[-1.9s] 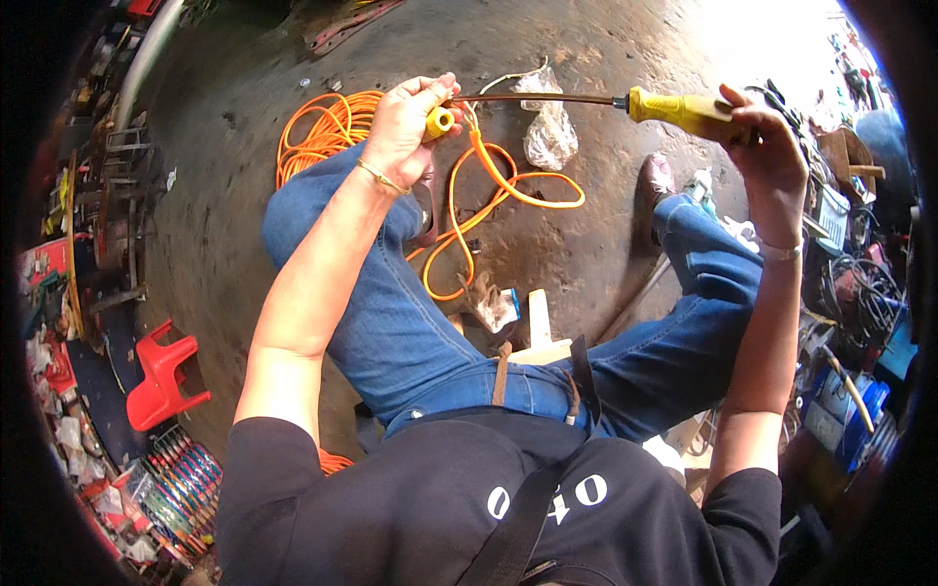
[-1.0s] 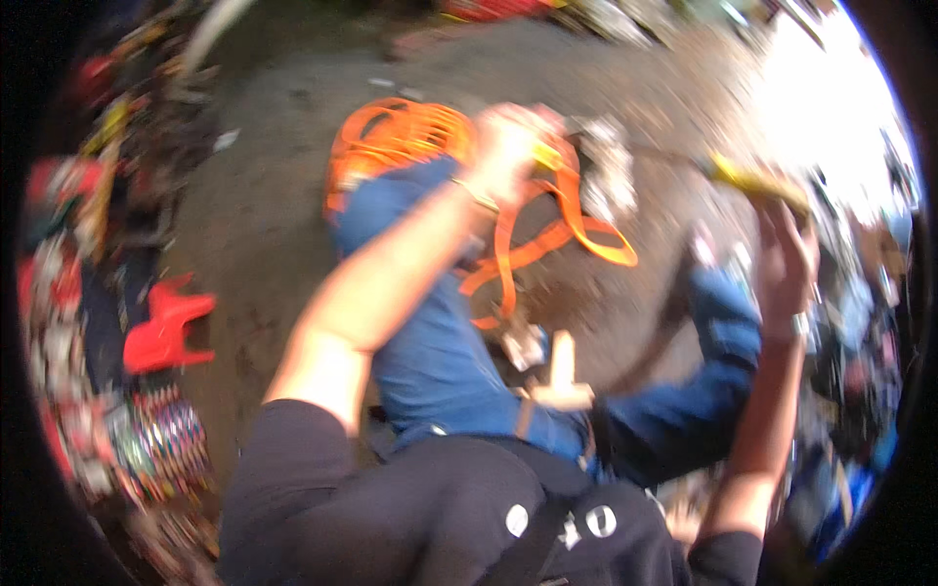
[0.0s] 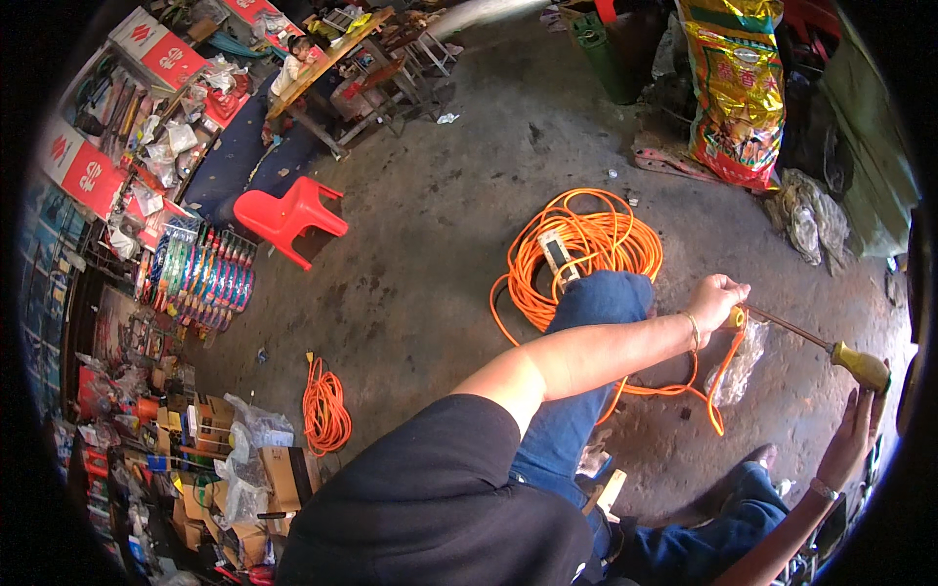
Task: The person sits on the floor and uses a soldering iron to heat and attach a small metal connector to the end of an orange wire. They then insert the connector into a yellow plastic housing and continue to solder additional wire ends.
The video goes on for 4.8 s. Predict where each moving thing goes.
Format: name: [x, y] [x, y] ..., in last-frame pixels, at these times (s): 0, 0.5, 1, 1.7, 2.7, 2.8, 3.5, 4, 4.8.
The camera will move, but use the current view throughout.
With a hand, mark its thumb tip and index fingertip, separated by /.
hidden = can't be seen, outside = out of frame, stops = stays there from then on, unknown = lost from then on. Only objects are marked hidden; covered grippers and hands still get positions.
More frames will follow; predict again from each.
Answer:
yellow-handled screwdriver: [838, 353] [836, 358] [833, 367] [832, 347] [832, 357] [833, 358] [832, 366] [832, 362] [779, 447]
yellow plastic plug housing: [734, 316] [734, 319] [732, 322] [713, 313] [714, 311] [715, 312] [716, 322] [715, 320] [725, 324]
small metal plug connector: hidden hidden hidden [730, 305] [731, 304] [732, 305] [732, 314] [731, 314] [746, 317]
right hand: [861, 394]/[875, 374] [869, 390]/[882, 368] [876, 402]/[882, 371] [867, 392]/[887, 363] [859, 388]/[871, 361] [860, 387]/[874, 359] [868, 398]/[881, 368] [878, 413]/[884, 378] [802, 394]/[807, 378]

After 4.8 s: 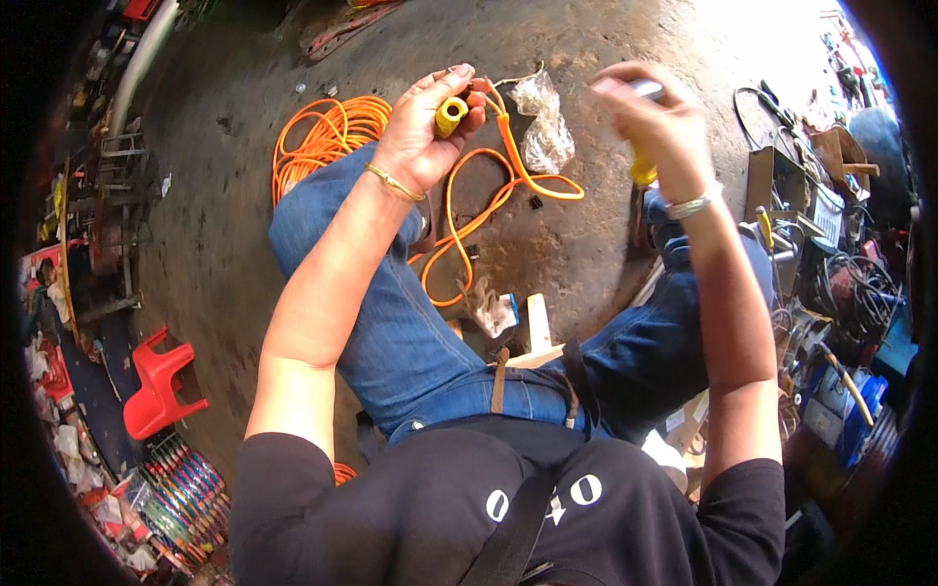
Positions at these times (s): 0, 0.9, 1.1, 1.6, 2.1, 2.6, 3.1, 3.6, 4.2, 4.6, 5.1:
yellow-handled screwdriver: [643, 171] [602, 194] [599, 142] [572, 161] [558, 169] [647, 132] [598, 146] [606, 220] [622, 223] [621, 224] [598, 136]
yellow plastic plug housing: [450, 116] [459, 110] [469, 121] [503, 139] [529, 160] [577, 106] [551, 122] [514, 105] [495, 98] [493, 96] [488, 89]
long orange electrical cable: [510, 145] [564, 173] [572, 182] [525, 177] [509, 197] [598, 180] [578, 198] [548, 149] [562, 157] [567, 164] [543, 127]
small metal plug connector: [467, 88] [472, 83] [483, 92] [515, 111] hidden hidden hidden hidden hidden hidden hidden
left hand: [457, 70]/[463, 73] [459, 61]/[481, 65] [472, 68]/[496, 73] [512, 90]/[525, 98] [533, 117]/[543, 125] [519, 101]/[532, 114] [553, 118]/[552, 112] [506, 98]/[514, 96] [505, 104]/[493, 83] [512, 103]/[493, 82] [501, 93]/[481, 78]
right hand: [615, 102]/[610, 82] [548, 138]/[548, 130] [547, 142]/[550, 133] [542, 154]/[551, 146] [525, 178]/[547, 140] [586, 126]/[601, 101] [547, 161]/[577, 93] [541, 170]/[550, 138] [554, 155]/[559, 162] [557, 147]/[558, 155] [558, 141]/[559, 137]

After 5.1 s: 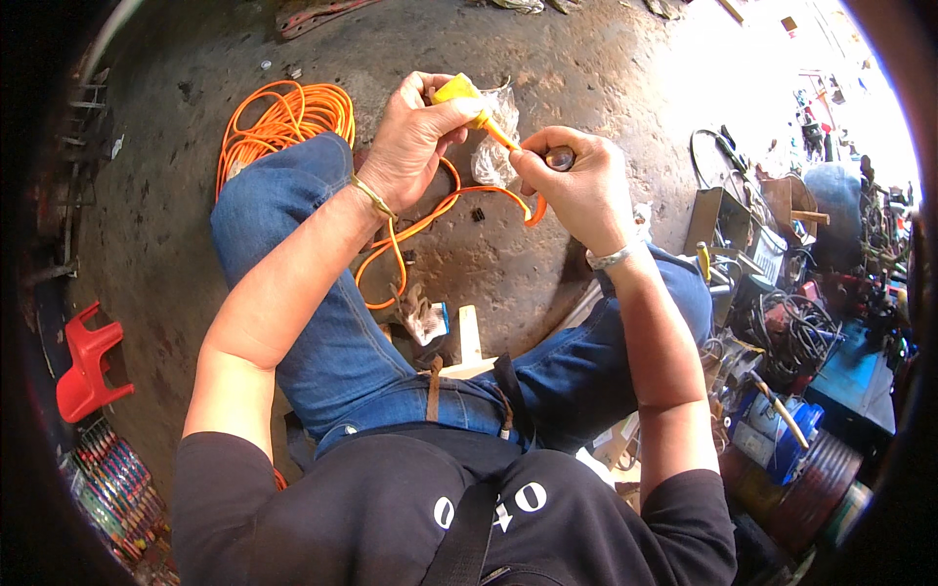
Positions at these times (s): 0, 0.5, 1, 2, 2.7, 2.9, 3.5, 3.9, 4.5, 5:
yellow-handled screwdriver: [560, 160] [546, 165] [551, 237] [562, 236] [581, 242] [570, 249] stops
yellow plastic plug housing: [460, 97] [472, 108] [494, 128] [510, 223] [550, 223] [534, 234] stops
long orange electrical cable: [507, 144] [515, 148] [514, 196] [515, 185] [561, 197] [546, 207] [537, 211] stops
small metal plug connector: hidden hidden hidden hidden [472, 154] [480, 155] [485, 154] [493, 149] [501, 158] [502, 151]
left hand: [472, 103]/[455, 84] [490, 118]/[473, 91] [506, 134]/[497, 106] [531, 228]/[530, 203] [467, 130]/[499, 128] [472, 137]/[502, 132] [480, 135]/[499, 134] [478, 138]/[497, 132] [487, 145]/[502, 136] [488, 140]/[501, 133]
right hand: [520, 159]/[521, 155] [508, 156]/[514, 135] [510, 167]/[525, 155] [515, 151]/[524, 152] [558, 151]/[554, 153] [539, 165]/[538, 169] [525, 172]/[526, 172] stops

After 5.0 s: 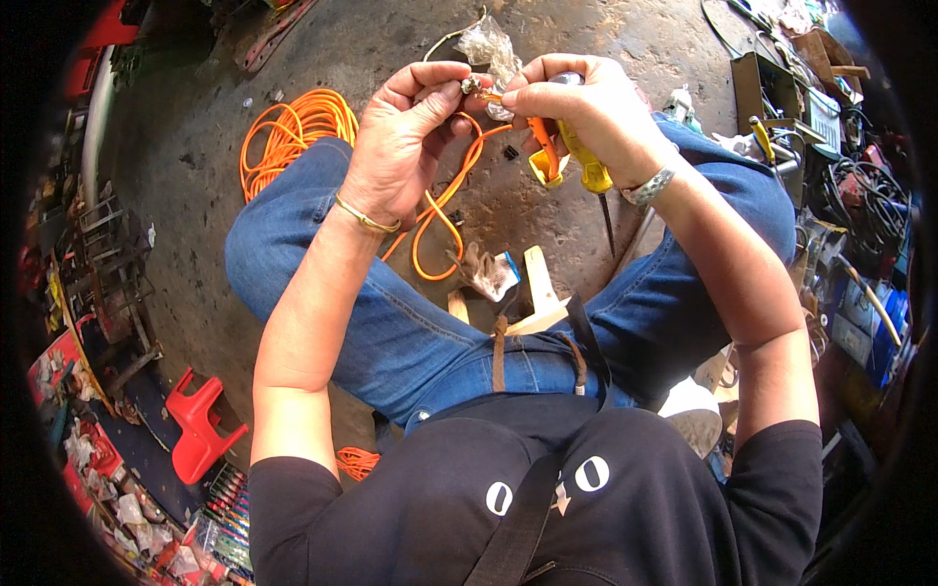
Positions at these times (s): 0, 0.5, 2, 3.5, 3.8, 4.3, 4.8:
yellow-handled screwdriver: [595, 174] [591, 173] [590, 177] [580, 167] [596, 178] [549, 78] [554, 81]
yellow plastic plug housing: [548, 167] [547, 164] [545, 166] [541, 147] stops
left hand: [448, 82]/[460, 68] [442, 81]/[456, 65] [450, 83]/[458, 68] [453, 88]/[460, 71] [456, 84]/[464, 68] [462, 92]/[471, 80] [473, 91]/[492, 82]
right hand: [509, 99]/[515, 101] [507, 87]/[512, 86] [500, 90]/[506, 88] [499, 82]/[501, 81] [495, 85]/[495, 81] [499, 94]/[501, 89] [503, 102]/[502, 85]

